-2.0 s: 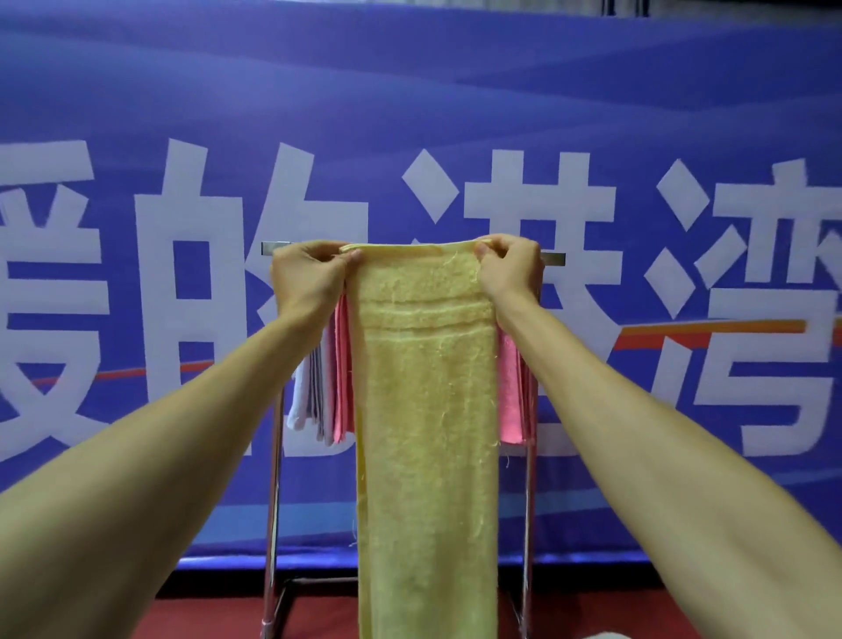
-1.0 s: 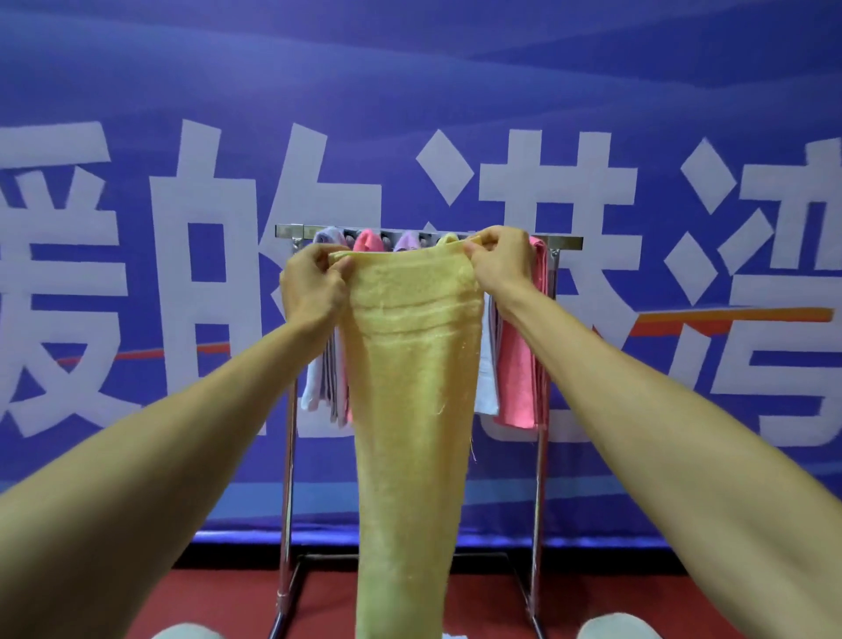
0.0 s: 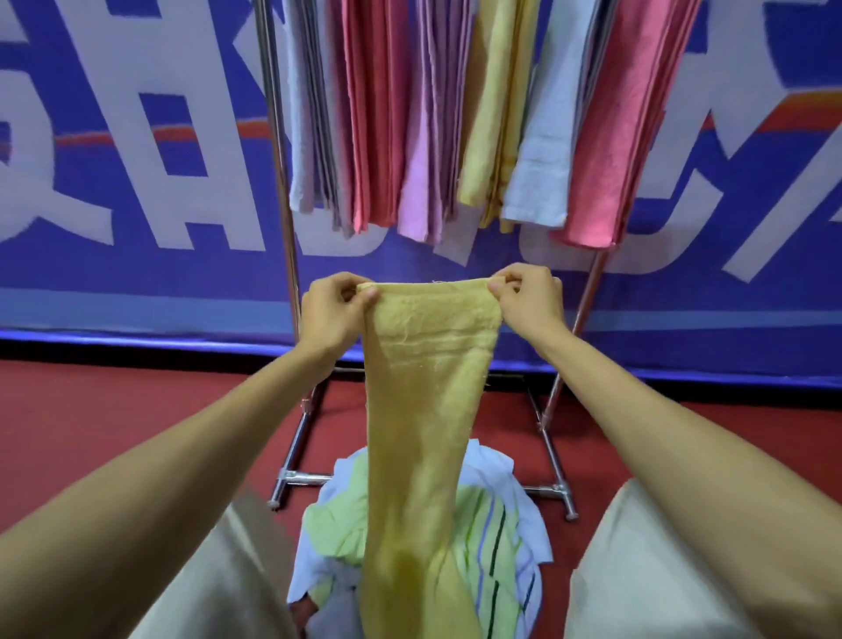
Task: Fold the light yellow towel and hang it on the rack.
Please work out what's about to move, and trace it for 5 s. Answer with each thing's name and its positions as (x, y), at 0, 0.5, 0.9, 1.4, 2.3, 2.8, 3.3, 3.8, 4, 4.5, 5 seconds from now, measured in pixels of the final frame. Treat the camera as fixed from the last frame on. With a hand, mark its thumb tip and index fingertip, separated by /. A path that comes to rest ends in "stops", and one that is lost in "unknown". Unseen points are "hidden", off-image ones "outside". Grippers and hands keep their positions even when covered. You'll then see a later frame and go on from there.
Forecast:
light yellow towel: (418, 468) (420, 483) (423, 496) (419, 499) (432, 503) (430, 494) (428, 495) (447, 377) (451, 264) (480, 260) (473, 261)
left hand: (375, 290)/(379, 292) (379, 334)/(383, 337) (394, 351)/(395, 352) (416, 358)/(419, 349) (399, 396)/(403, 331) (442, 370)/(429, 369) (446, 357)/(428, 377) (450, 157)/(428, 196) outside outside outside
right hand: (490, 283)/(486, 286) (479, 326)/(473, 335) (452, 354)/(444, 355) (434, 346)/(424, 354) (443, 345)/(440, 345) (453, 347)/(446, 346) (456, 357)/(458, 354) (468, 156)/(471, 150) outside outside outside

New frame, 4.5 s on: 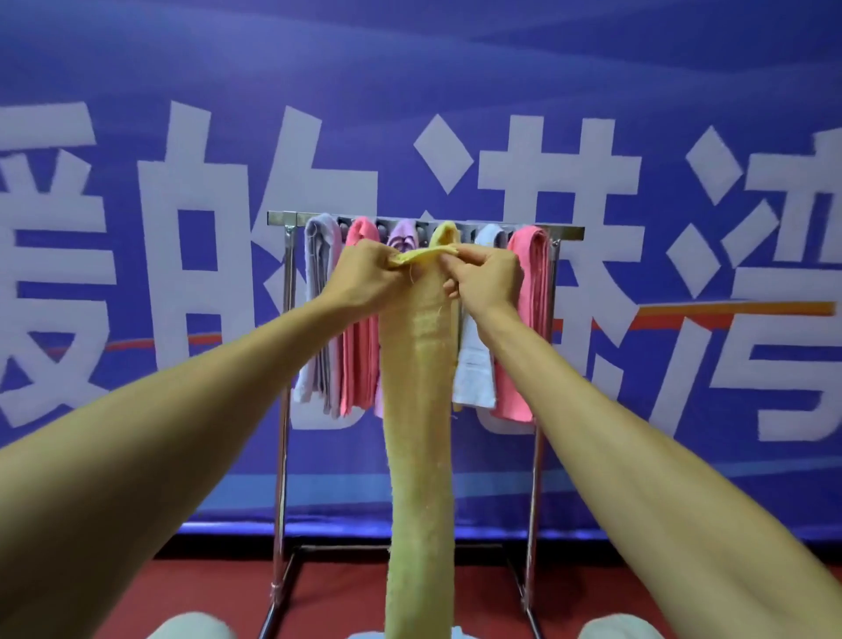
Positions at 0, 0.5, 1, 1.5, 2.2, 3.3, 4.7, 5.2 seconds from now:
light yellow towel: (420, 448) (418, 448) (411, 441) (423, 436) (420, 443) (403, 418) (331, 290) (291, 262)
left hand: (418, 267)/(404, 294) (411, 274)/(399, 295) (414, 265)/(426, 278) (378, 261)/(377, 265) (341, 362)/(357, 354) (394, 327)/(402, 327) (319, 292)/(329, 315) unknown
right hand: (444, 258)/(441, 251) (429, 270)/(433, 265) (444, 273)/(422, 303) (431, 343)/(419, 383) (424, 353)/(413, 364) (434, 323)/(433, 319) (350, 250)/(339, 260) (339, 201)/(328, 203)

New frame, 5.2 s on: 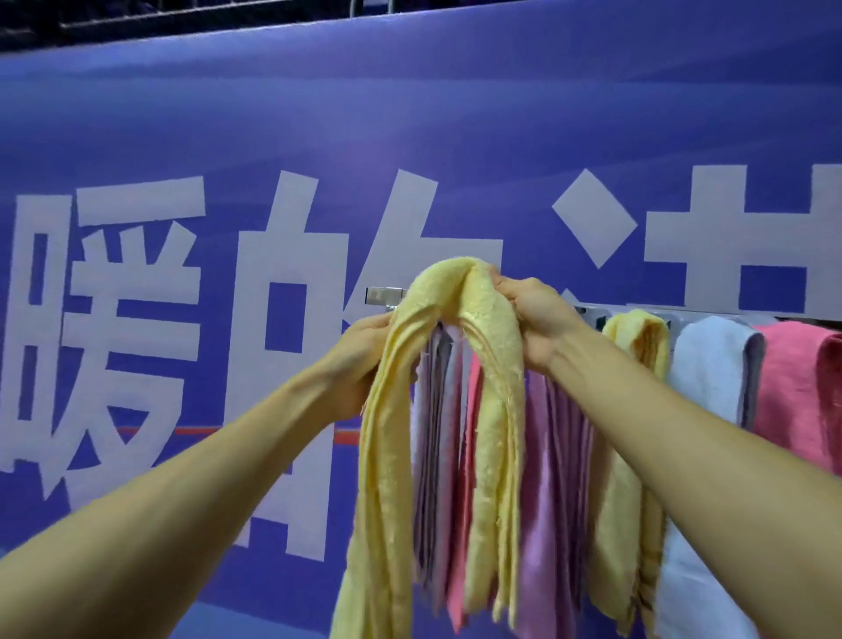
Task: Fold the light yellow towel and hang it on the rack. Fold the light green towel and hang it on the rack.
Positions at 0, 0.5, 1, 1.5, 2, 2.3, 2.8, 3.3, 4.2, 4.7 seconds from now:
light yellow towel: (401, 369) (400, 367) (450, 431) (433, 430) (456, 556) stops
right hand: (477, 276)/(460, 279) (494, 294)/(489, 300) (460, 333)/(452, 322) (452, 408)/(440, 409) outside outside outside outside outside outside

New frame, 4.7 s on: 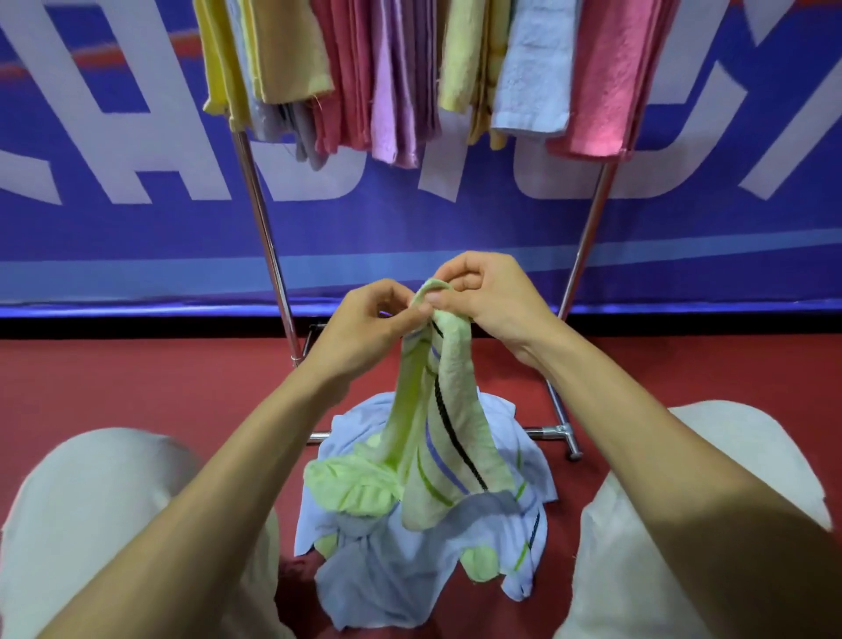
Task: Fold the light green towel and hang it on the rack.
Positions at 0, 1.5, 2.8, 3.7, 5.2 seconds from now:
light green striped towel: (428, 415) (341, 386) (406, 434) (461, 387) (425, 416)
left hand: (430, 307)/(422, 316) (249, 278)/(223, 287) (404, 323)/(434, 306) (389, 348)/(377, 361) (408, 299)/(402, 285)
right hand: (425, 298)/(434, 285) (461, 361)/(480, 370) (421, 329)/(446, 321) (554, 239)/(567, 224) (419, 304)/(425, 303)

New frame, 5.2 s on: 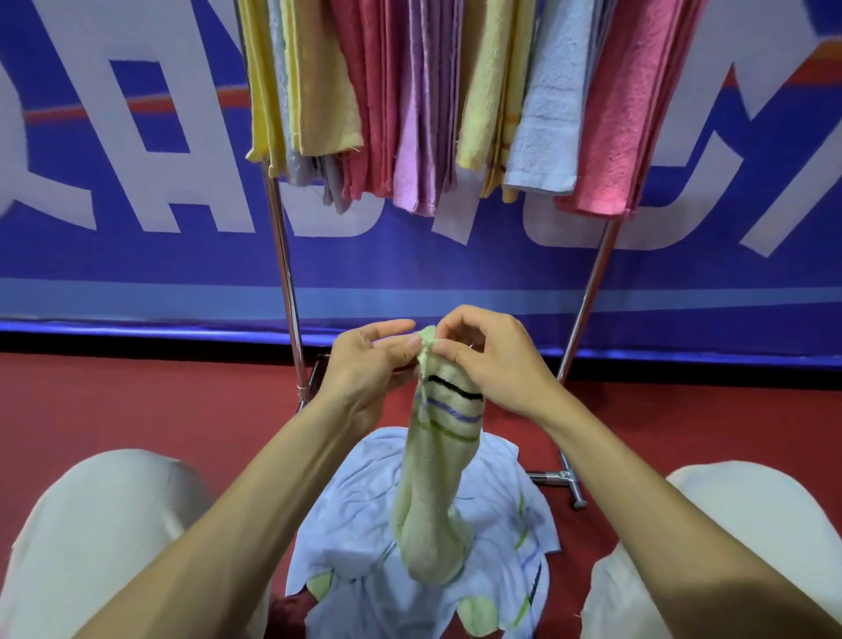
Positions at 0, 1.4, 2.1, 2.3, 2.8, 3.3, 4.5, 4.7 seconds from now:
light green striped towel: (435, 455) (438, 450) (417, 431) (418, 442) (419, 441) (422, 432) (450, 138) (443, 93)
left hand: (421, 340)/(416, 326) (425, 337)/(434, 317) (352, 331)/(370, 308) (347, 336)/(373, 322) (361, 314)/(375, 324) (357, 315)/(365, 334) outside outside
right hand: (432, 345)/(438, 344) (430, 351)/(436, 352) (468, 350)/(466, 355) (466, 388)/(463, 371) (478, 357)/(479, 362) (486, 312)/(497, 323) outside outside

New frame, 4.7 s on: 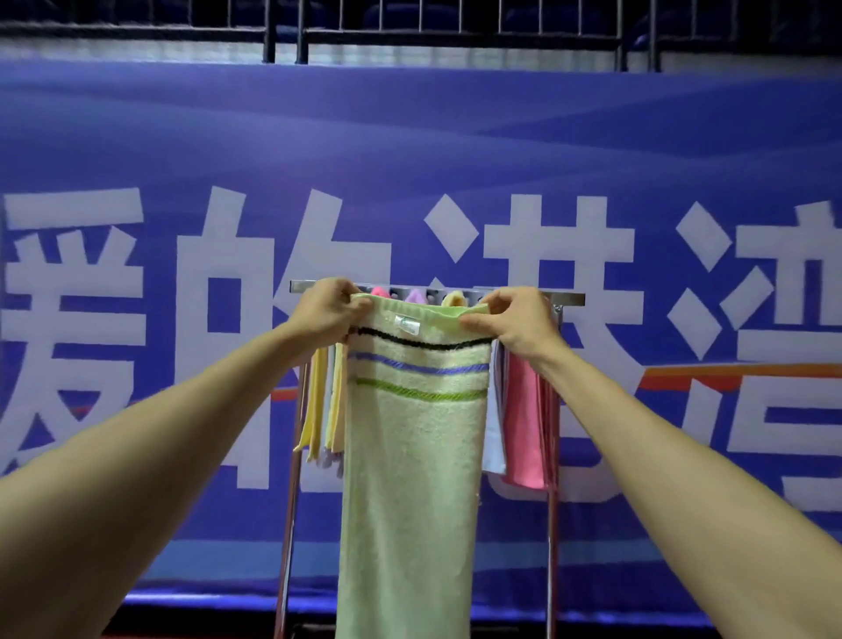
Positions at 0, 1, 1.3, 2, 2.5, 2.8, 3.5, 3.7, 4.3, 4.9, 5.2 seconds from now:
light green striped towel: (412, 468) (431, 474) (423, 513) outside outside outside outside outside outside outside outside
left hand: (370, 294)/(370, 306) (376, 284)/(371, 285) (379, 345)/(374, 349) (390, 566)/(383, 582) (387, 594)/(394, 605) (381, 590)/(389, 599) (410, 611)/(408, 601) (406, 626)/(403, 593) (397, 619)/(396, 567) (406, 607)/(400, 616) (404, 605)/(405, 610)
right hand: (459, 318)/(472, 313) (480, 283)/(485, 296) (473, 343)/(477, 351) (453, 561)/(458, 574) (440, 599)/(434, 599) (444, 587)/(440, 585) (417, 611)/(406, 617) (415, 596)/(410, 608) (425, 610)/(415, 607) (425, 594)/(419, 595) (420, 594)/(420, 585)

